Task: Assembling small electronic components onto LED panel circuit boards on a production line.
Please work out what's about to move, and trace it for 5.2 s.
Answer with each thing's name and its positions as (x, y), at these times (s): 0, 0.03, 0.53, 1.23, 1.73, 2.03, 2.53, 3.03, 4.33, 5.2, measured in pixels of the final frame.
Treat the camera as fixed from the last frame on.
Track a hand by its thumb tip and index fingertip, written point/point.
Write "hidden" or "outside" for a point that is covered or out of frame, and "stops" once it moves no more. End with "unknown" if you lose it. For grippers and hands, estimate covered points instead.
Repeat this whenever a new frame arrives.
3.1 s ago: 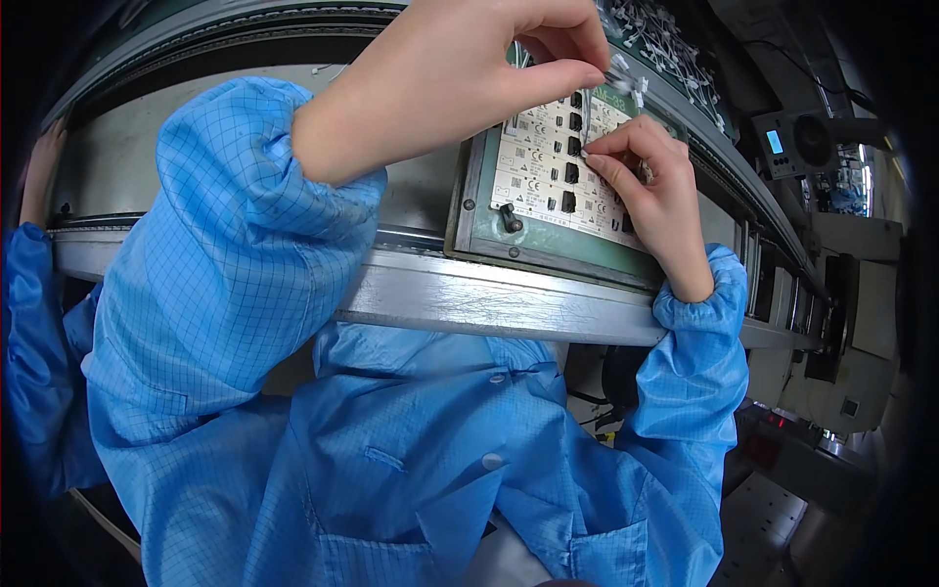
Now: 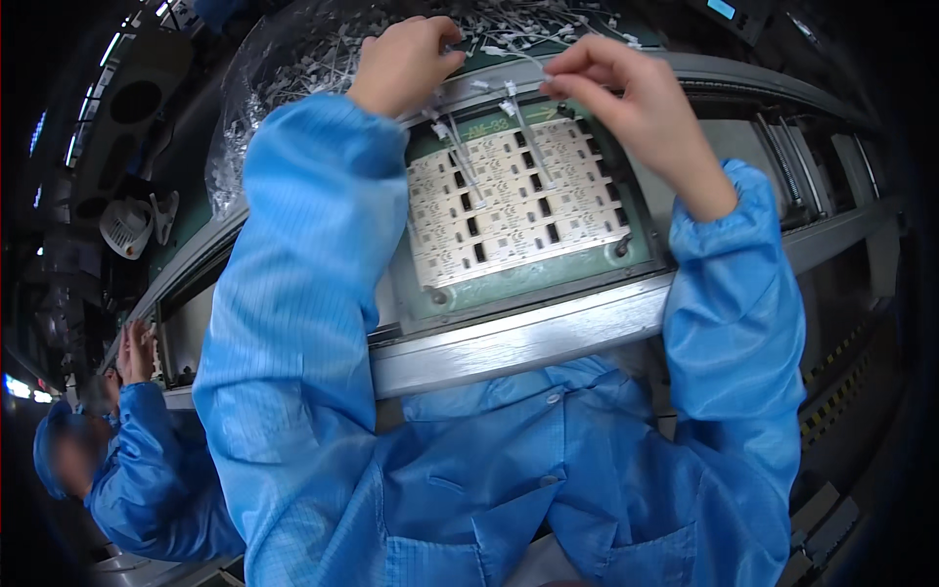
thin wire with white connector: (525, 59) (530, 60) (539, 158) (547, 161) stops
thin wire with white connector: hidden hidden hidden (411, 58) (435, 82) (418, 75) (471, 170) stops
left hand: (453, 56)/(451, 45) (454, 47)/(450, 36) (464, 16)/(462, 12) (393, 64)/(392, 56) (413, 95)/(417, 82) (386, 91)/(391, 81) (494, 214)/(492, 208) (486, 217)/(485, 211) (472, 217)/(468, 209) (477, 219)/(475, 210)
right hand: (570, 82)/(563, 73) (561, 88)/(556, 79) (582, 205)/(583, 194) (583, 183)/(575, 174) (471, 82)/(456, 57) (481, 42)/(463, 24) outside outside outside outside

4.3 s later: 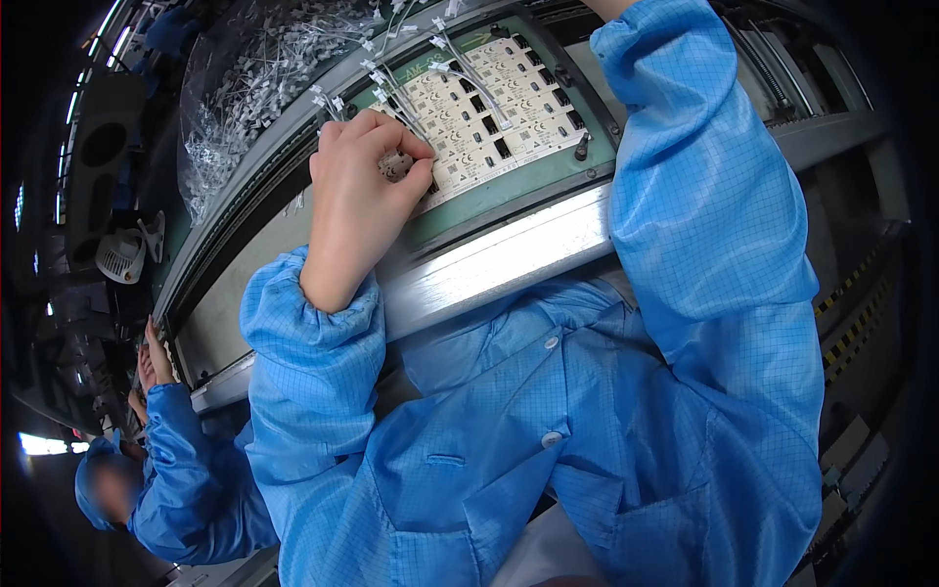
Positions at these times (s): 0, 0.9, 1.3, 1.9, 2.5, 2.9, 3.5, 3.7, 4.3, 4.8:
thin wire with white connector: hidden hidden hidden (499, 50) (482, 102) (492, 100) (505, 105) stops
thin wire with white connector: hidden hidden hidden (407, 25) (345, 39) (277, 154) (295, 176) (343, 155) (366, 177) (379, 171)
left hand: (417, 163)/(412, 156) (420, 163)/(417, 155) (439, 166)/(426, 154) (390, 31)/(377, 30) (324, 35)/(324, 32) (248, 145)/(257, 126) (319, 201)/(316, 188) (384, 202)/(383, 192) (372, 229)/(373, 220) (384, 235)/(388, 220)
right hand: outside outside outside (532, 57)/(504, 42) (540, 125)/(534, 114) (552, 134)/(545, 122) (572, 134)/(550, 124) (448, 24)/(444, 16) (370, 13)/(372, 7) outside

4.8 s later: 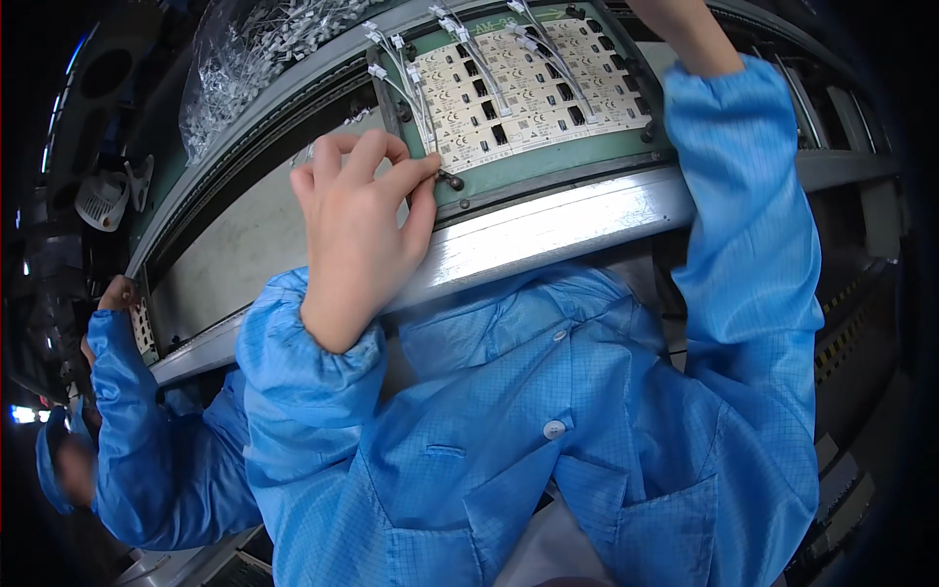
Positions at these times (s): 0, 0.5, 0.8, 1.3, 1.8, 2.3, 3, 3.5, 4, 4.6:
thin wire with white connector: hidden (489, 62) (488, 83) (487, 88) hidden hidden hidden hidden (497, 90) (497, 90)
thin wire with white connector: hidden hidden hidden hidden hidden outside (544, 1) outside (552, 3) (541, 6)
thin wire with white connector: hidden hidden hidden hidden hidden hidden hidden hidden outside (515, 4)
left hand: (417, 185)/(424, 169) (372, 97)/(374, 86) (364, 116)/(360, 111) (371, 101)/(369, 92) (519, 9)/outside (510, 14)/outside (527, 13)/(533, 3) outside (432, 9)/(416, 10) (480, 5)/(497, 2)
right hand: outside (530, 93)/(520, 81) (536, 122)/(531, 112) (558, 140)/(539, 130) outside outside outside outside stops

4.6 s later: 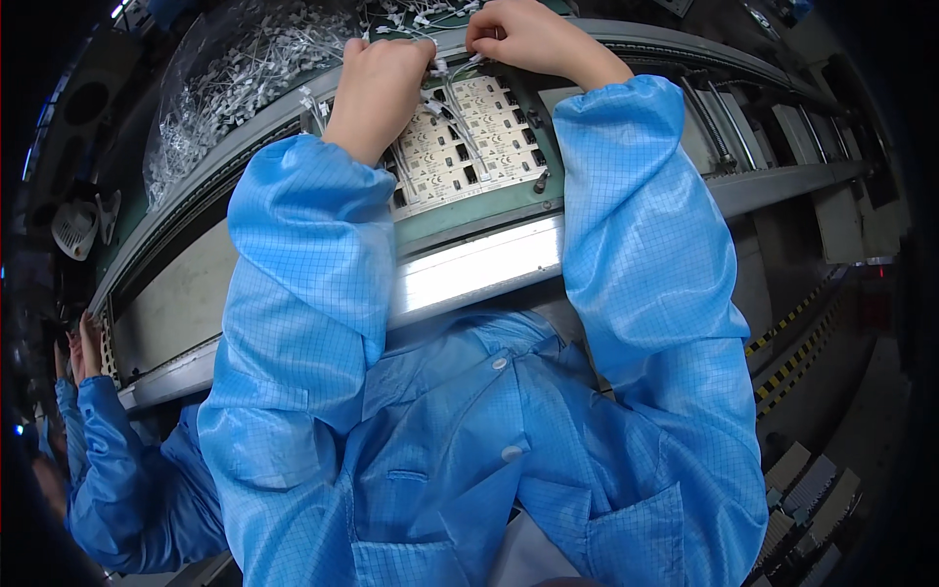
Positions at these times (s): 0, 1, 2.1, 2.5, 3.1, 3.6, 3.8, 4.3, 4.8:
thin wire with white connector: (464, 65) (483, 16) (445, 30) hidden hidden hidden hidden hidden hidden
thin wire with white connector: (439, 65) (357, 76) (356, 102) (354, 104) hidden hidden hidden hidden hidden
left hand: (406, 67)/(422, 64) (326, 89)/(321, 81) (342, 101)/(352, 91) (335, 147)/(339, 144) (348, 188)/(349, 184) (360, 160)/(353, 139) (362, 160)/(352, 135) (399, 165)/(384, 137) (437, 144)/(417, 116)
right hand: (482, 49)/(478, 47) (491, 30)/(488, 27) (483, 27)/(484, 24) (500, 100)/(483, 93) (533, 166)/(511, 160) (445, 161)/(425, 161) (436, 129)/(422, 128) (530, 47)/(516, 37) (565, 41)/(560, 40)

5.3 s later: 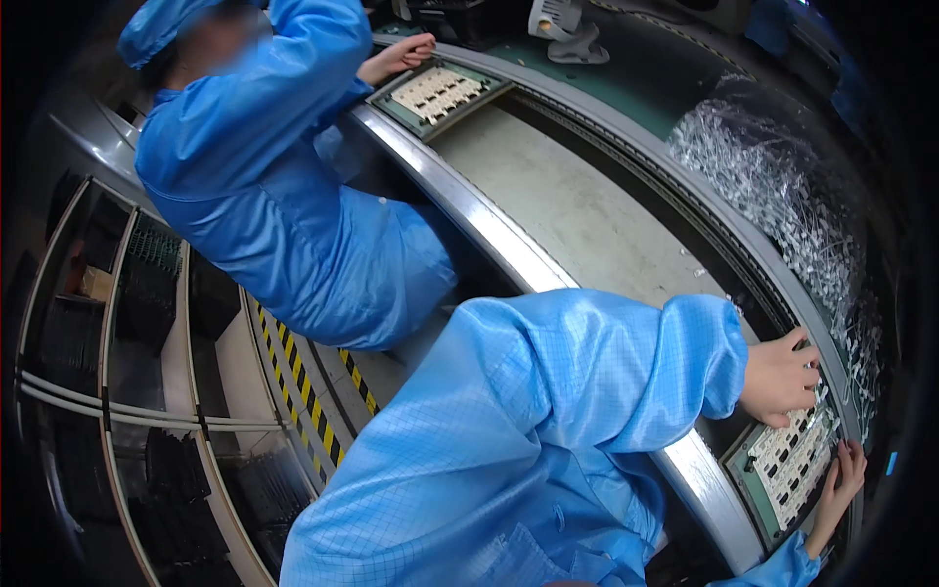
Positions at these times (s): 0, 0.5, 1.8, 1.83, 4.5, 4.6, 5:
green carrier with white circuit board panel: (792, 455) (792, 455) (815, 463) (817, 467) hidden hidden hidden
left hand: (779, 427)/(794, 401) (789, 424)/(801, 400) (804, 415)/(823, 394) (804, 416)/(823, 395) (660, 407)/(674, 366) (683, 412)/(703, 382) (806, 324)/(826, 317)
right hand: (841, 462)/(848, 444) (843, 454)/(852, 434) (762, 480)/(782, 429) (763, 476)/(785, 415) unknown

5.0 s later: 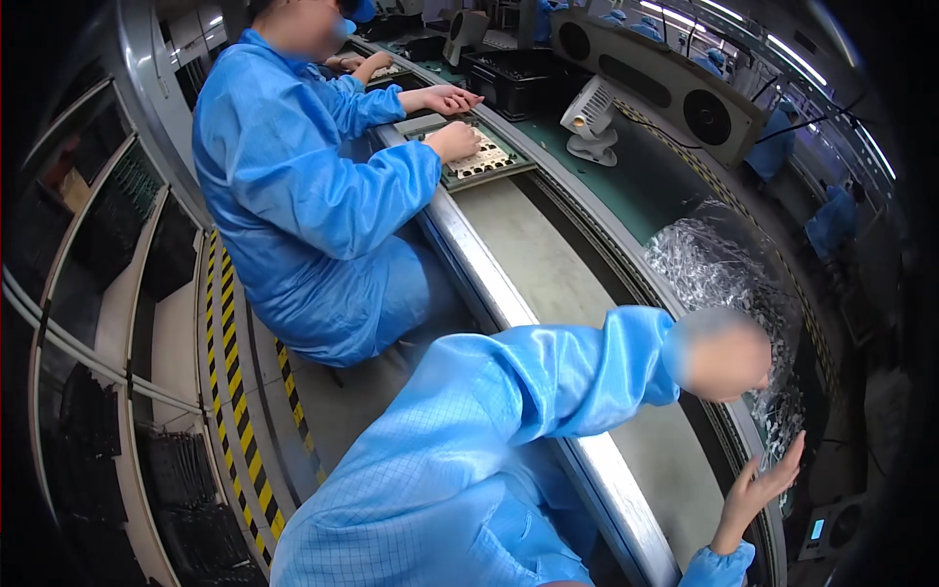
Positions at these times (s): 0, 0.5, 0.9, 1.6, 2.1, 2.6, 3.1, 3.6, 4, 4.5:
left hand: (730, 398)/(749, 393) (687, 497)/(710, 505) (681, 511)/(703, 519) (698, 501)/(699, 491) (710, 489)/(716, 489) (695, 463)/(713, 448) (692, 460)/(712, 447) (692, 464)/(721, 454) (698, 462)/(726, 453) (687, 463)/(723, 453)
right hand: (763, 455)/(799, 435) (709, 468)/(761, 437) (718, 479)/(754, 445) (713, 483)/(749, 444) (719, 476)/(740, 444) (709, 483)/(756, 452) (710, 484)/(758, 455) (704, 488)/(749, 457) (714, 484)/(754, 454) (718, 484)/(754, 454)

